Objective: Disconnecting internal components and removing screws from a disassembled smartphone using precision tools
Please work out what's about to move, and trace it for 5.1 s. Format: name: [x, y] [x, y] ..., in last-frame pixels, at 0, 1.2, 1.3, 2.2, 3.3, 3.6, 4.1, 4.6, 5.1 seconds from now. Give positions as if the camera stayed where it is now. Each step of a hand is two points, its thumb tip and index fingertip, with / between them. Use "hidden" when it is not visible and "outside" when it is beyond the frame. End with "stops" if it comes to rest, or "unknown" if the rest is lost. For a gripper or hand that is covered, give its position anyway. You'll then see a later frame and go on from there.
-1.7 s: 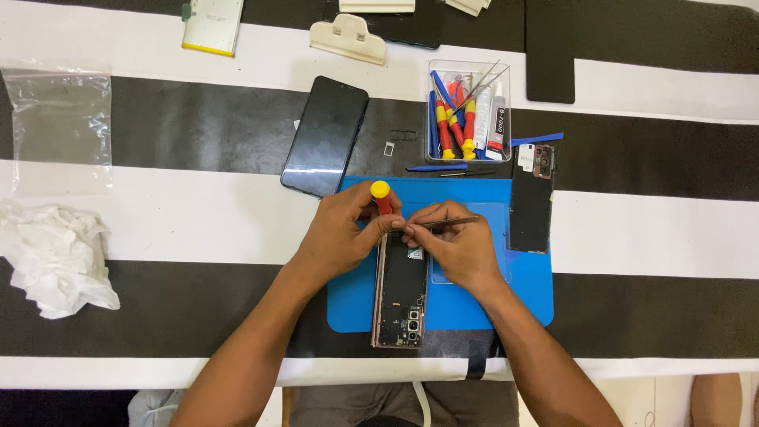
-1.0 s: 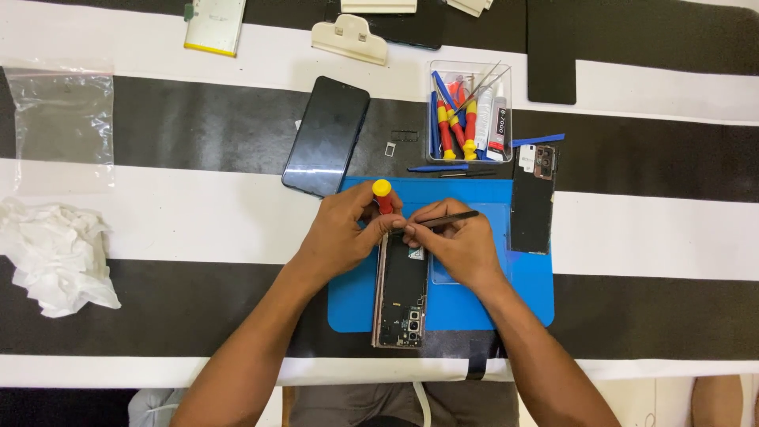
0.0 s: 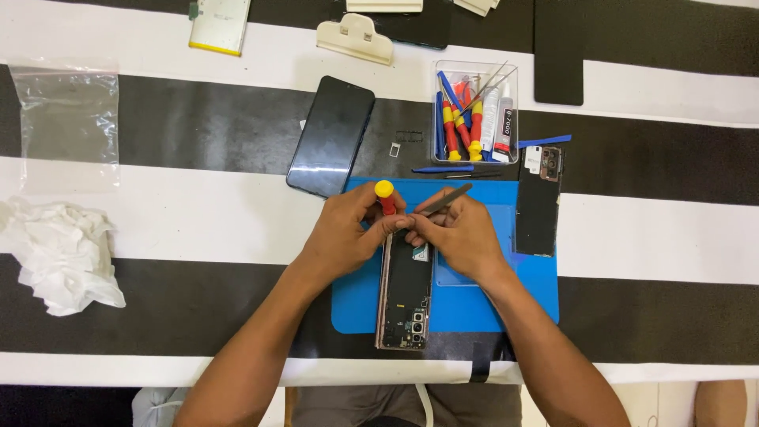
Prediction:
red and yellow precision screwdriver: [388, 203] [392, 207] [389, 205] [437, 218] [378, 192] [390, 199] [394, 200] stops
flat metal tweezers: [441, 203] [516, 225] [521, 224] [511, 235] [458, 226] stops
left hand: [405, 214]/[403, 204] [409, 218]/[408, 208] [407, 217]/[405, 207] [457, 229]/[458, 220] [399, 206]/[398, 196] [410, 211]/[408, 196] [406, 207]/[416, 200] [410, 209]/[419, 207] [405, 207]/[414, 209]
right hand: [410, 218]/[413, 213] [486, 230]/[494, 223] [484, 232]/[494, 223] [480, 241]/[490, 227] [427, 235]/[429, 227] stops

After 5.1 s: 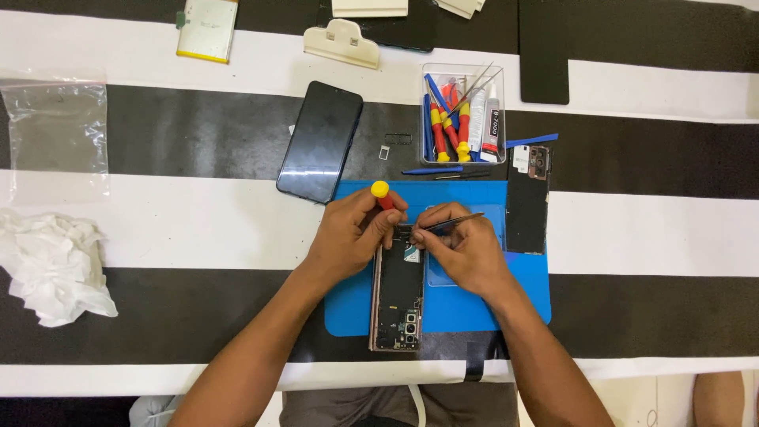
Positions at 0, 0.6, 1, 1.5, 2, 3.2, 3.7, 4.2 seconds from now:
red and yellow precision screwdriver: [385, 202] [388, 205] [390, 207] [405, 216] [394, 218] stops
left hand: [393, 209]/[402, 210] [396, 212]/[404, 213] [401, 214]/[407, 215] [400, 220]/[415, 214] [415, 236]/[419, 220] [391, 217]/[406, 219] [392, 218]/[407, 220] [398, 220]/[410, 221]

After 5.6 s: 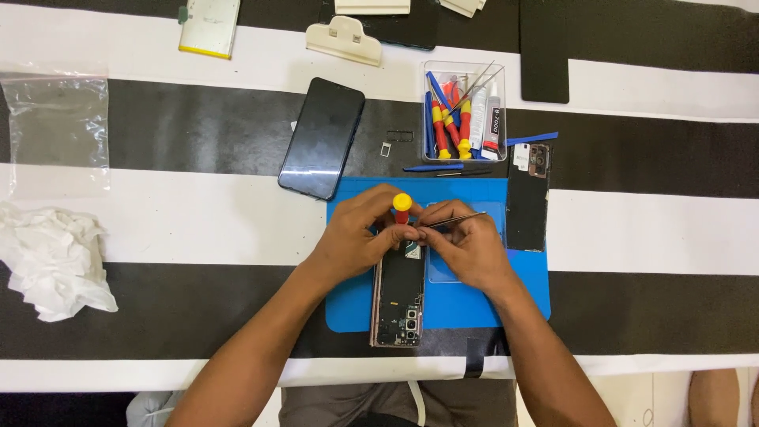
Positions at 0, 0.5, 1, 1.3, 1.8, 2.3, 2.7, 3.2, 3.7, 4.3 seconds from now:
red and yellow precision screwdriver: [402, 212] [405, 216] [403, 204] [401, 204] [398, 200] stops
flat metal tweezers: [451, 222] [451, 222] [448, 220] [448, 218] [448, 218] [447, 215] [445, 208] [446, 203] stops
left hand: [417, 226]/[418, 208] [411, 234]/[408, 207] [405, 214]/[416, 202] [405, 213]/[413, 202] [404, 211]/[410, 203] [398, 206]/[408, 200] [401, 207]/[408, 201] stops
right hand: [423, 231]/[425, 223] [424, 231]/[425, 222] [421, 230]/[421, 222] [421, 227]/[421, 223] [419, 227]/[421, 221] [419, 227]/[422, 220] [415, 226]/[417, 220] [418, 216]/[418, 208] stops

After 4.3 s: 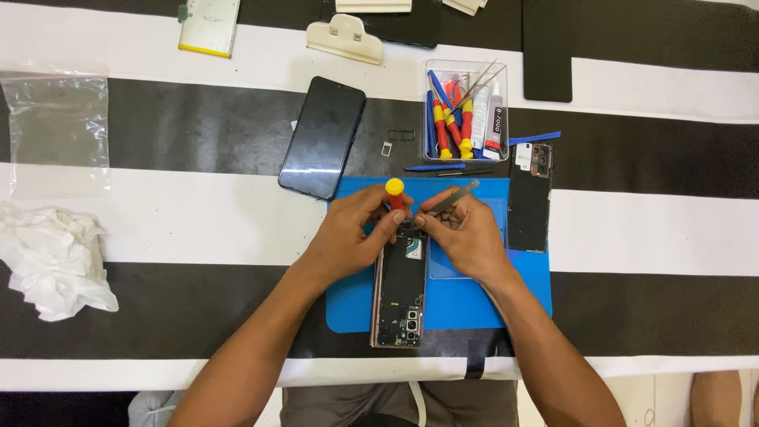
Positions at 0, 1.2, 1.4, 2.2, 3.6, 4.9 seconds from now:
red and yellow precision screwdriver: [396, 198] [397, 198] [398, 198] [402, 213] [398, 213] [384, 206]
left hand: [404, 212]/[409, 203] [403, 211]/[410, 201] [404, 212]/[411, 202] [410, 228]/[408, 212] [409, 229]/[412, 215] [407, 220]/[408, 214]

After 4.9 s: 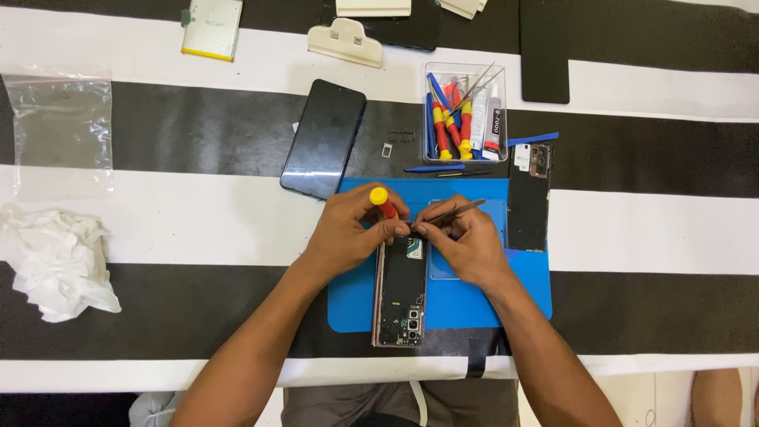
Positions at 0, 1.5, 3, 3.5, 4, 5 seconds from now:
right hand: [422, 225]/[425, 218] [421, 220]/[428, 207] [424, 219]/[443, 197] [420, 220]/[437, 197] stops

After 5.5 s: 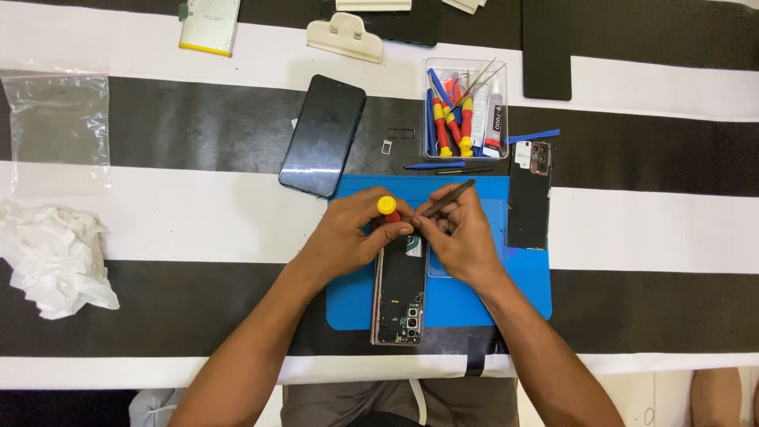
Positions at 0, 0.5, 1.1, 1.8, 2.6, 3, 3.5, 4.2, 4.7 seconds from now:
red and yellow precision screwdriver: [390, 213] [391, 213] [386, 210] [378, 201] [385, 201] [387, 203] stops
flat metal tweezers: [445, 200] [446, 198] [447, 197] [446, 196] [462, 194] stops
left hand: [410, 222]/[418, 211] [412, 222]/[420, 212] [408, 224]/[414, 210] [397, 211]/[403, 201] [405, 215]/[407, 206] [406, 217]/[408, 205] [412, 222]/[410, 207] [409, 221]/[411, 209] [400, 220]/[413, 203]
right hand: [420, 218]/[431, 197] [421, 217]/[435, 190] [420, 214]/[436, 186] [419, 214]/[436, 186] [435, 205]/[457, 178] stops

